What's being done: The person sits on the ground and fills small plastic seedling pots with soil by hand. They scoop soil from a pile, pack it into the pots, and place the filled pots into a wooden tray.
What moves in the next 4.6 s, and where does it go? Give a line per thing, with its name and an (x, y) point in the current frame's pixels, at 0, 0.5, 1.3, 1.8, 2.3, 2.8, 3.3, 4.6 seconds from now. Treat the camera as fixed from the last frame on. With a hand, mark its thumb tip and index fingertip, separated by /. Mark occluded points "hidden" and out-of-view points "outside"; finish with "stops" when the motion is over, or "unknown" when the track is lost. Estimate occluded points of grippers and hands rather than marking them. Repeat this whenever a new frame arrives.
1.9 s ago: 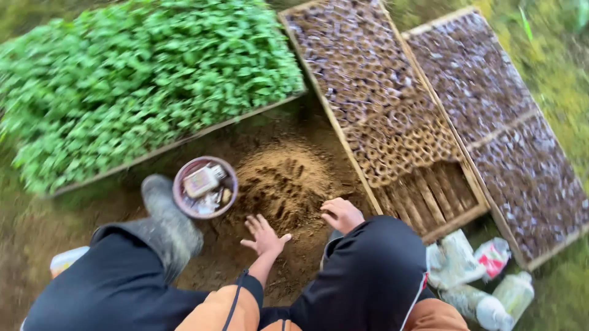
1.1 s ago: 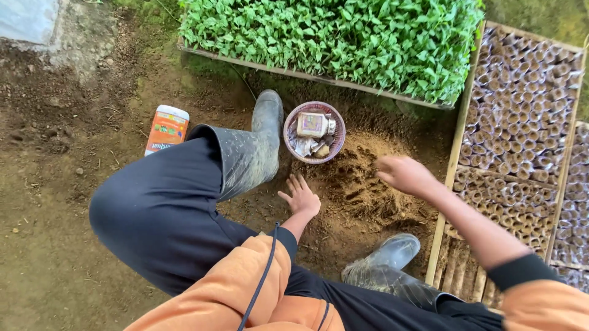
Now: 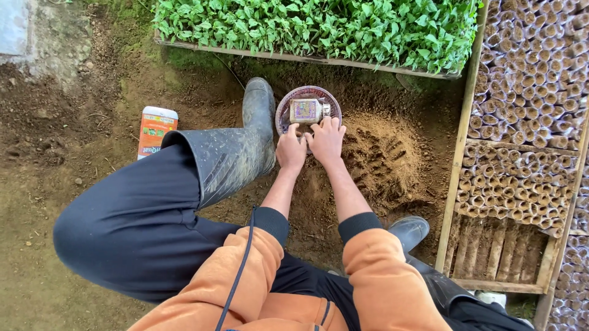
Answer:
small clear plastic seedling pot: (305, 134) (318, 129) (404, 185) (408, 180) (412, 183) (413, 181) (404, 177) (400, 133)
left hand: (303, 139)/(299, 127) (306, 140)/(303, 131) (414, 181)/(410, 181) (402, 181)/(412, 172) (392, 170)/(396, 161) (408, 165)/(407, 164) (408, 169)/(403, 158) (387, 122)/(379, 100)
right hand: (307, 135)/(314, 129) (323, 131)/(323, 131) (412, 191)/(407, 191) (417, 190)/(413, 189) (414, 185)/(417, 186) (416, 184)/(417, 185) (408, 181)/(407, 179) (366, 163)/(369, 152)

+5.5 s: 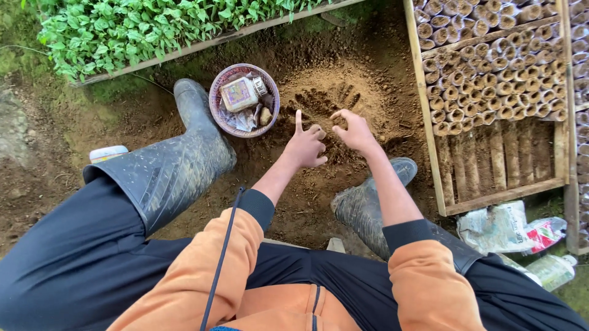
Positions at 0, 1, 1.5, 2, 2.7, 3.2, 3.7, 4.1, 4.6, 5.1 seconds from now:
small clear plastic seedling pot: (316, 132) (308, 133) (313, 133) (304, 132) (312, 132) (315, 136) (306, 130) (303, 133) (316, 132) (305, 129)
left hand: (326, 158)/(323, 151) (320, 159)/(315, 152) (319, 157)/(317, 150) (314, 157)/(310, 151) (321, 157)/(318, 151) (321, 159)/(321, 151) (310, 152)/(314, 150) (305, 155)/(312, 152) (311, 153)/(318, 150) (307, 150)/(311, 150)
right hand: (332, 134)/(330, 122) (325, 132)/(322, 125) (322, 144)/(307, 119) (318, 149)/(317, 110) (328, 134)/(328, 124) (324, 152)/(312, 126) (321, 158)/(345, 147) (316, 146)/(327, 134) (325, 151)/(315, 124) (322, 168)/(337, 123)

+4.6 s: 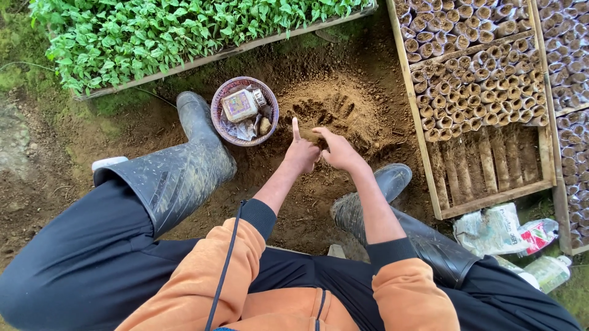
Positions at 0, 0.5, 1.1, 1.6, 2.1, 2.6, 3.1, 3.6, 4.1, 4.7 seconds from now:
small clear plastic seedling pot: (312, 140) (302, 137) (297, 134) (307, 140) (312, 144) (301, 141) (300, 140) (310, 145) (314, 141) (306, 144)
left hand: (308, 160)/(315, 157) (304, 156)/(308, 157) (300, 154)/(303, 156) (312, 161)/(313, 159) (316, 166)/(317, 157) (308, 163)/(306, 159) (306, 166)/(305, 160) (315, 168)/(313, 158) (309, 157)/(312, 159) (300, 128)/(308, 138)
right hand: (322, 157)/(312, 132) (320, 174)/(332, 131) (318, 161)/(303, 134) (330, 135)/(330, 129) (325, 155)/(309, 135) (309, 168)/(321, 134) (313, 143)/(312, 133) (322, 153)/(307, 134) (316, 146)/(315, 130) (303, 150)/(306, 136)

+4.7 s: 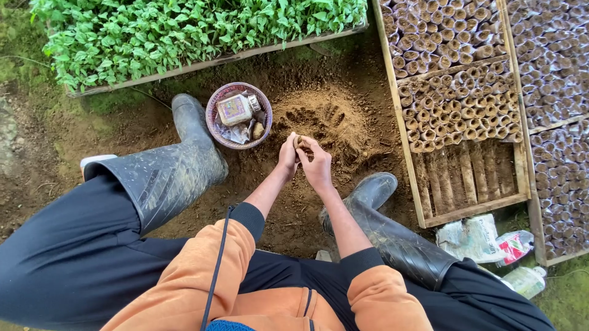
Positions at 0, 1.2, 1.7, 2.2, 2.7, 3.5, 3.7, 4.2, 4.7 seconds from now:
small clear plastic seedling pot: (300, 144) (289, 145) (300, 146) (309, 140) (316, 137) stops
left hand: (294, 130)/(302, 140) (286, 134)/(294, 140) (299, 136)/(304, 140) (307, 131)/(317, 134) (316, 128)/(323, 133) (315, 130)/(323, 133) (316, 131)/(324, 132) (315, 126)/(321, 129) (313, 127)/(321, 130)
right hand: (297, 149)/(301, 136) (305, 161)/(301, 143) (304, 142)/(304, 135) (309, 149)/(315, 133) (311, 148)/(320, 125) (311, 147)/(317, 128) (310, 148)/(315, 129) (310, 148)/(317, 127) (308, 149)/(312, 130)

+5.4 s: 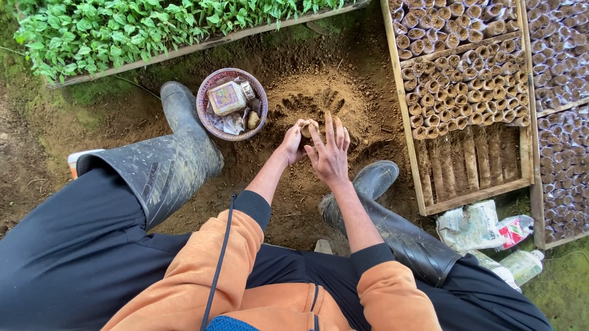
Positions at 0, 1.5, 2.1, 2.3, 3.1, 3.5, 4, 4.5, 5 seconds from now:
small clear plastic seedling pot: (308, 130) (301, 138) (370, 120) (497, 99) (513, 139) (515, 130) (513, 132) hidden hidden
left hand: (306, 122)/(315, 125) (297, 121)/(313, 131) (311, 132)/(308, 138) (317, 149)/(309, 140) (329, 189)/(327, 162) (328, 190)/(325, 164) (326, 192)/(322, 166) (330, 191)/(330, 163) (329, 180)/(330, 159)
right hand: (307, 145)/(310, 124) (302, 149)/(304, 134) (359, 131)/(362, 120) (476, 110)/(484, 100) (507, 137)/(511, 136) (507, 131)/(523, 124) (506, 131)/(516, 127) (487, 152)/(502, 147) (349, 162)/(350, 150)

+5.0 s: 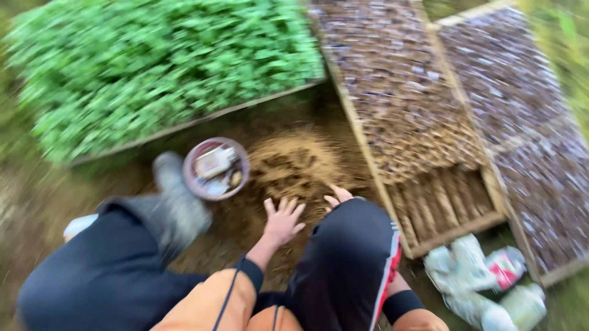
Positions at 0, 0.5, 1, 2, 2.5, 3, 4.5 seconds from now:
small clear plastic seedling pot: hidden hidden hidden hidden (229, 170) (305, 187) (310, 180)
left hand: (304, 226)/(303, 206) (265, 225)/(246, 209) (267, 222)/(248, 206) (264, 221)/(251, 206) (257, 218)/(251, 204) (300, 191)/(301, 187) (301, 175)/(301, 170)
right hand: (320, 207)/(319, 196) (314, 184)/(307, 175) (232, 175)/(229, 172) (226, 185)/(227, 178) (232, 176)/(232, 180) (305, 193)/(303, 193) (308, 184)/(312, 184)

